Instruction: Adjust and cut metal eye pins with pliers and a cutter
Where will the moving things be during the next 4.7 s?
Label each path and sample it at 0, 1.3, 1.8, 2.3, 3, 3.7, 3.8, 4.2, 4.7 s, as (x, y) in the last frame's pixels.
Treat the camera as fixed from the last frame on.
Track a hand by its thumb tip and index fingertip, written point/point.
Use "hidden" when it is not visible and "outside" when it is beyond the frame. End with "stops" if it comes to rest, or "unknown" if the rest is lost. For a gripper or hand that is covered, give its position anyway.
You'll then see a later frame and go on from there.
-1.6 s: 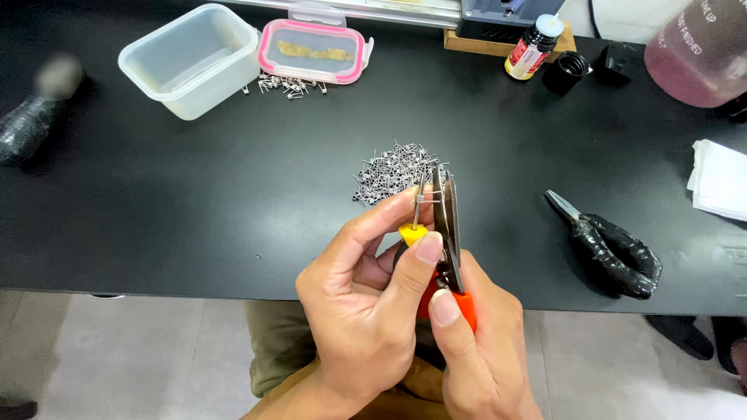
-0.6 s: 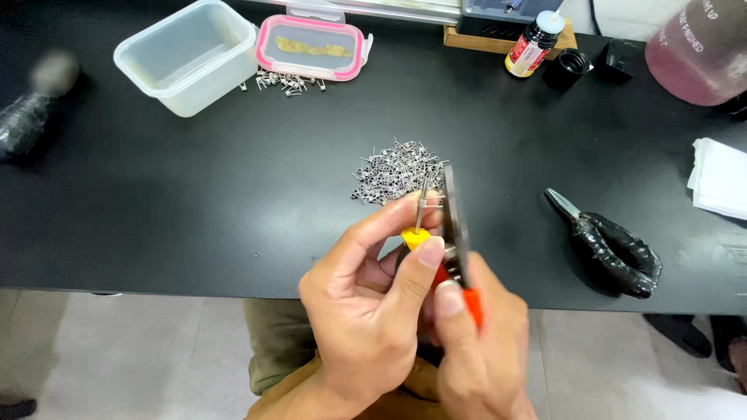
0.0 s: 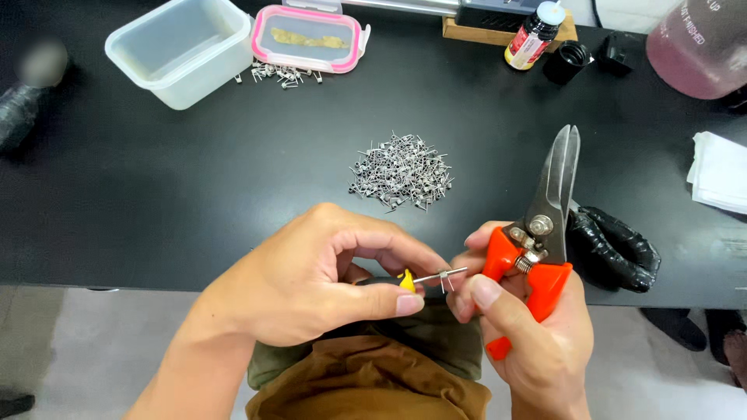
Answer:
red-handled cutter: (537, 243) (658, 283) hidden hidden (676, 203) stops
pliers with black taped handles: (608, 239) (608, 239) (608, 239) (608, 239) (608, 239) (608, 239) (608, 239) (608, 239) (524, 280)
small screwdriver with black and yellow handle: (405, 281) (282, 236) (301, 194) (307, 196) (352, 208) (413, 296) (414, 297) (419, 299) (406, 238)
small coiled metal pin: (445, 278) (342, 237) (334, 165) hidden hidden hidden hidden hidden hidden
small coiled metal pin: hidden hidden hidden hidden hidden (463, 274) (458, 278) (454, 290) (435, 214)
left hand: (421, 300)/(446, 280) (289, 250)/(326, 211) (333, 241)/(321, 178) (326, 207)/(338, 188) (366, 221)/(381, 204) (430, 320)/(450, 304) (432, 321)/(449, 304) (433, 319)/(464, 289) (416, 256)/(450, 211)
right hand: (482, 282)/(473, 244) (649, 303)/(605, 239) unknown

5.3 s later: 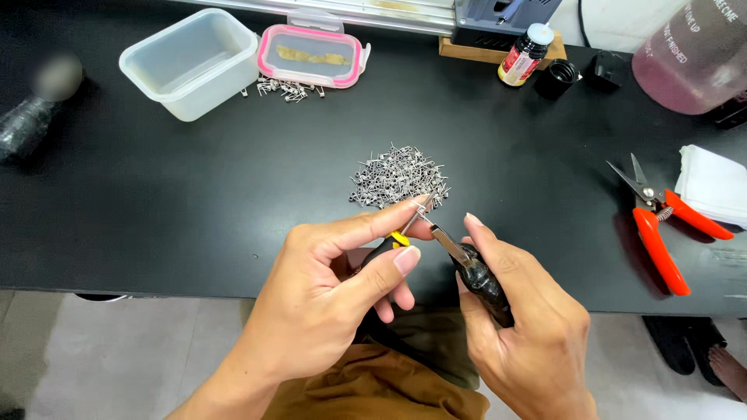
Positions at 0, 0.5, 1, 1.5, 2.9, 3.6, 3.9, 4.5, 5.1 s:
pliers with black taped handles: (477, 278) (471, 280) (487, 288) (492, 285) (496, 298) (498, 307) (495, 308) (519, 311) (501, 328)
small screwdriver with black and yellow handle: (398, 239) (393, 245) (383, 242) (385, 253) (381, 270) (372, 290) (375, 275) (351, 268) hidden
small coiled metal pin: (421, 211) (416, 218) (412, 224) (416, 237) (412, 253) (405, 262) (404, 258) (385, 264) (396, 329)
left hand: (411, 254)/(431, 204) (402, 260)/(424, 209) (396, 263)/(412, 214) (399, 266)/(425, 233) (395, 276)/(412, 271) (395, 265)/(403, 276) (395, 255)/(401, 273) (379, 263)/(384, 263) (395, 322)/(390, 313)
right hand: (468, 270)/(469, 225) (457, 276)/(458, 231) (474, 289)/(467, 244) (477, 285)/(463, 244) (483, 307)/(466, 256) (490, 311)/(468, 264) (484, 314)/(465, 267) (503, 330)/(481, 256) (488, 317)/(448, 291)

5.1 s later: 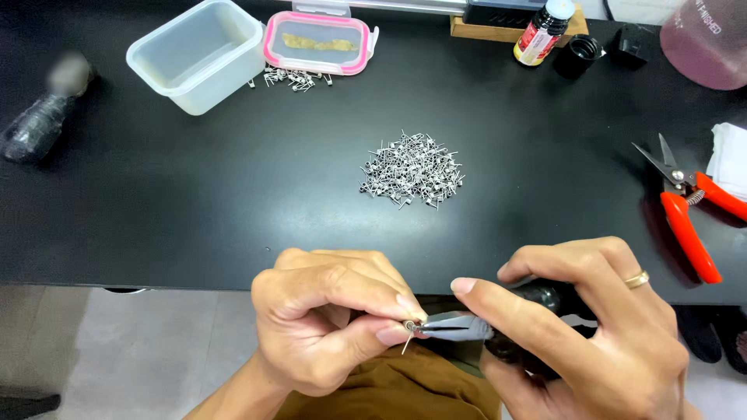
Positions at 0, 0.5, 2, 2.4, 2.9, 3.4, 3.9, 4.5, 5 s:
pliers with black taped handles: (522, 327) (522, 338) (530, 338) (522, 336) (519, 344) (523, 336) (521, 333) (527, 339) (536, 311)
small coiled metal pin: (411, 328) (412, 330) (410, 337) (408, 338) (406, 352) (410, 341) (413, 335) (412, 344) (420, 328)
left hand: (409, 321)/(404, 312) (410, 319)/(406, 312) (403, 315)/(400, 321) (399, 316)/(393, 325) (400, 344)/(392, 339) (410, 336)/(400, 329) (417, 328)/(406, 324) (413, 334)/(404, 332) (421, 320)/(414, 317)
right hand: (507, 314)/(465, 288) (501, 310)/(461, 291) (504, 321)/(464, 296) (507, 313)/(458, 294) (500, 341)/(448, 314) (517, 313)/(459, 297) (530, 310)/(461, 294) (528, 315)/(466, 300) (494, 311)/(484, 268)

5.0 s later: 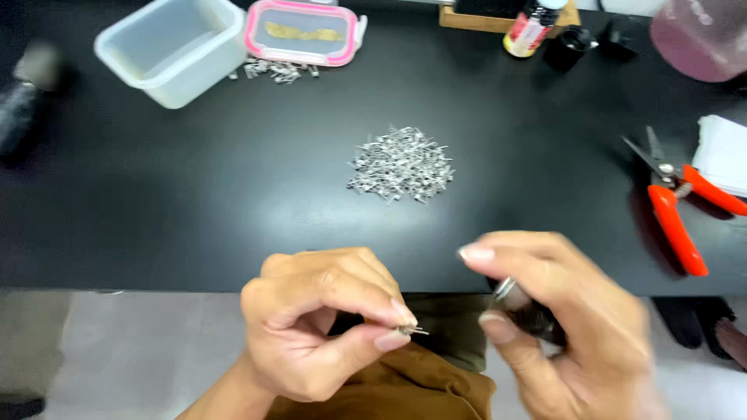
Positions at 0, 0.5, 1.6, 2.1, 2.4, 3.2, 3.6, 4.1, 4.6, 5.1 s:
pliers with black taped handles: (528, 310) (497, 262) (420, 328) (418, 331) (435, 344) (432, 354) (425, 340) (470, 325) (473, 289) (602, 236)
small screwdriver with black and yellow handle: hidden (401, 271) (380, 227) (377, 234) (367, 238) (367, 240) (375, 244) (380, 250) (388, 270) (332, 244)
small coiled metal pin: (410, 330) (445, 266) (418, 225) (415, 228) (405, 237) (404, 237) (412, 240) (418, 250) (427, 272) (367, 242)
left hand: (410, 322)/(404, 319) (413, 292)/(454, 271) (401, 246)/(421, 227) (398, 248)/(411, 231) (388, 258)/(409, 242) (389, 262)/(407, 243) (394, 265)/(413, 245) (401, 274)/(422, 253) (410, 290)/(431, 283) (345, 264)/(370, 245)
right hand: (485, 311)/(475, 267) (457, 258)/(467, 233) (416, 311)/(378, 288) (412, 320)/(378, 300) (428, 329)/(392, 306) (419, 342)/(386, 317) (414, 325)/(382, 310) (471, 311)/(435, 288) (447, 280)/(453, 260) (579, 238)/(579, 198)

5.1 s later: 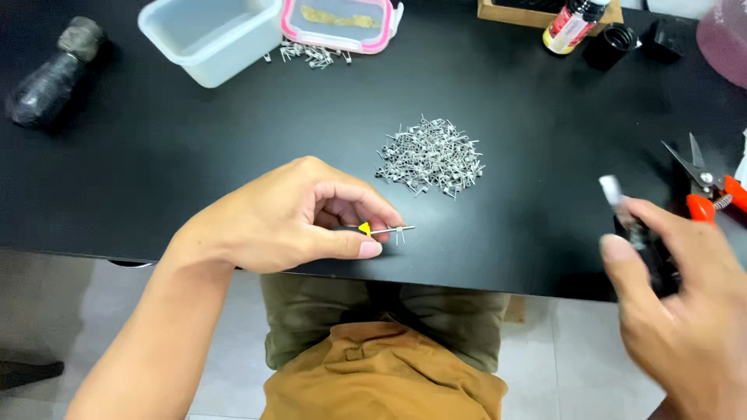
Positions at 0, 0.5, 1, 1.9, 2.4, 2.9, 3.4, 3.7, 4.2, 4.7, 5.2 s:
pliers with black taped handles: (642, 243) (636, 244) (636, 244) (636, 244) (636, 244) (636, 244) (636, 244) (636, 244) (628, 223) (529, 259) (524, 262)
small screwdriver with black and yellow handle: (364, 230) (348, 216) (322, 209) (298, 151) (377, 191) (392, 205) (433, 257) (436, 265) (434, 235) (436, 213) (438, 218)
small coiled metal pin: (399, 231) (380, 222) (359, 212) (327, 120) hidden hidden hidden hidden hidden hidden hidden
small coiled metal pin: hidden hidden hidden hidden hidden (451, 190) (479, 237) (476, 254) (469, 217) (468, 183) (464, 189)
left hand: (376, 252)/(402, 234) (360, 238)/(382, 227) (336, 229)/(359, 217) (320, 175)/(314, 136) (386, 201)/(404, 187) (405, 225)/(418, 213) (448, 274)/(466, 265) (446, 285)/(485, 259) (444, 248)/(479, 216) (453, 231)/(477, 173) (451, 237)/(473, 174)
right hand: (618, 242)/(620, 202) (658, 217)/(669, 194) (645, 222)/(655, 201) (643, 234)/(654, 209) (438, 211)/(427, 187) (461, 197)/(461, 197) (488, 239)/(480, 239) (477, 266)/(486, 245) (623, 261)/(627, 192) (513, 250)/(521, 197) (508, 254)/(514, 201)

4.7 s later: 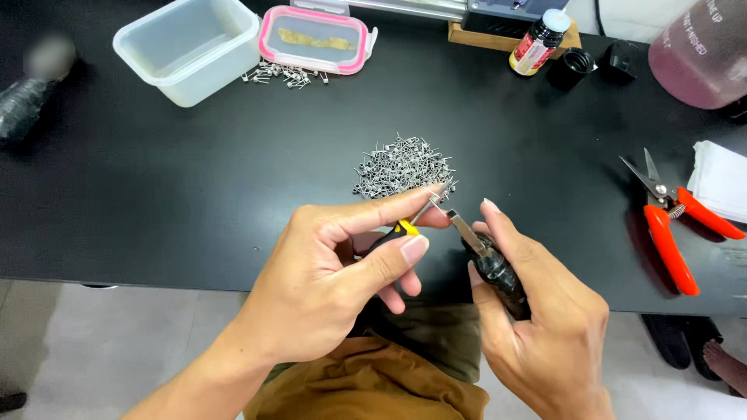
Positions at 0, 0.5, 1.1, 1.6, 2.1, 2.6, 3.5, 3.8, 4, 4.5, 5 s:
pliers with black taped handles: (496, 270) (492, 273) (509, 285) (510, 285) (510, 289) (510, 290) (520, 296) (520, 297) (519, 302) (511, 322) (551, 324)
small screwdriver with black and yellow handle: (405, 229) (407, 233) (400, 235) (399, 246) (399, 248) (404, 254) (394, 280) (391, 280) (392, 278) (380, 260) hidden
small coiled metal pin: (434, 199) (433, 204) (432, 214) (430, 226) (430, 235) (433, 239) (426, 255) (426, 255) (426, 254) (424, 249) (413, 266)
left hand: (420, 245)/(444, 190) (420, 251)/(439, 191) (415, 252)/(432, 202) (413, 261)/(431, 220) (413, 264)/(437, 238) (409, 264)/(435, 248) (417, 252)/(428, 270) (418, 254)/(426, 268) (417, 252)/(422, 266) (413, 247)/(423, 250) (404, 271)/(410, 264)
right hand: (482, 262)/(487, 211) (478, 266)/(481, 215) (495, 281)/(489, 235) (489, 280)/(478, 237) (491, 284)/(477, 244) (499, 283)/(481, 243) (508, 302)/(486, 252) (508, 303)/(487, 253) (506, 308)/(487, 257) (488, 329)/(478, 274) (518, 327)/(513, 266)

